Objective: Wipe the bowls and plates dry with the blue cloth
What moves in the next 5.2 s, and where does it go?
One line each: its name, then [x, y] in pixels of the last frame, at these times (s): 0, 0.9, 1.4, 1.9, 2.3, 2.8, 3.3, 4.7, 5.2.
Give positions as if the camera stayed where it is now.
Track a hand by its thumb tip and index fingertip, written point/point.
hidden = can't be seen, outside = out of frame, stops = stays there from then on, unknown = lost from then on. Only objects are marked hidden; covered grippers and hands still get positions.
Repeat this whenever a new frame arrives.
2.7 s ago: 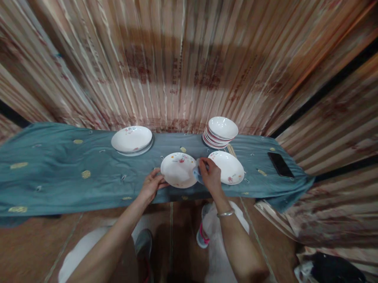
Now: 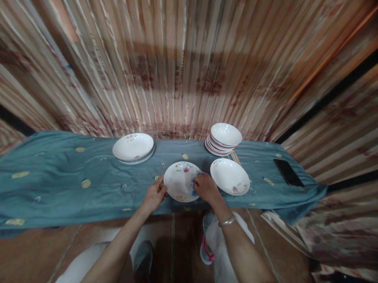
blue cloth: [194, 185] [183, 169] [171, 173] [170, 184] [175, 192] [190, 190] [196, 174] [174, 173] [172, 186]
right hand: [196, 183]/[195, 185] [184, 172]/[183, 165] [172, 178]/[167, 171] [171, 187]/[166, 188] [178, 194]/[178, 198] [191, 195]/[189, 197] [196, 178]/[194, 181] [173, 181]/[166, 175] [173, 193]/[168, 192]

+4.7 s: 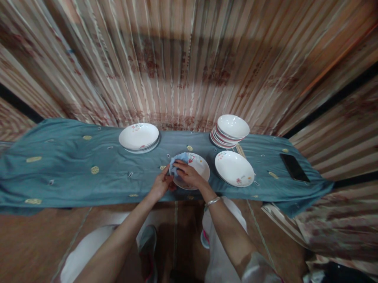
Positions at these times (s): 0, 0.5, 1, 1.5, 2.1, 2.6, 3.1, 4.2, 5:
blue cloth: [178, 163] [176, 175] [189, 180] [197, 170] [195, 159] [188, 162] [178, 174] [204, 168] [196, 154]
right hand: [177, 171]/[170, 165] [177, 182]/[173, 181] [191, 186]/[188, 186] [199, 175]/[197, 175] [192, 168]/[188, 165] [187, 170]/[179, 165] [181, 181]/[173, 181] [205, 176]/[202, 178] [193, 162]/[191, 155]

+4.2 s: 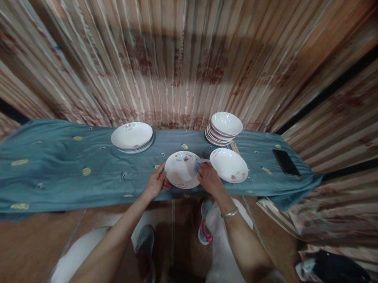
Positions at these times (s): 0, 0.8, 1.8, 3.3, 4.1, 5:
white floral plate: [184, 169] [184, 169] [186, 169] [184, 169] [184, 169] [181, 160]
blue cloth: [199, 166] [191, 153] [168, 165] [192, 166] [195, 166] [213, 160]
left hand: [169, 170]/[164, 163] [169, 170]/[165, 164] [164, 164]/[169, 170] [169, 171]/[165, 163] [188, 190]/[191, 184] [174, 162]/[175, 165]
right hand: [200, 174]/[197, 176] [189, 161]/[186, 154] [168, 176]/[163, 173] [195, 171]/[189, 172] [195, 169]/[191, 165] [218, 162]/[213, 155]

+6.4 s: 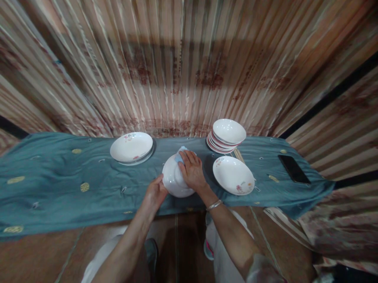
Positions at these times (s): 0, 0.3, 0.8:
blue cloth: [181, 155] [186, 158] [191, 165]
right hand: [180, 163]/[179, 153] [185, 164]/[185, 153] [190, 174]/[193, 160]

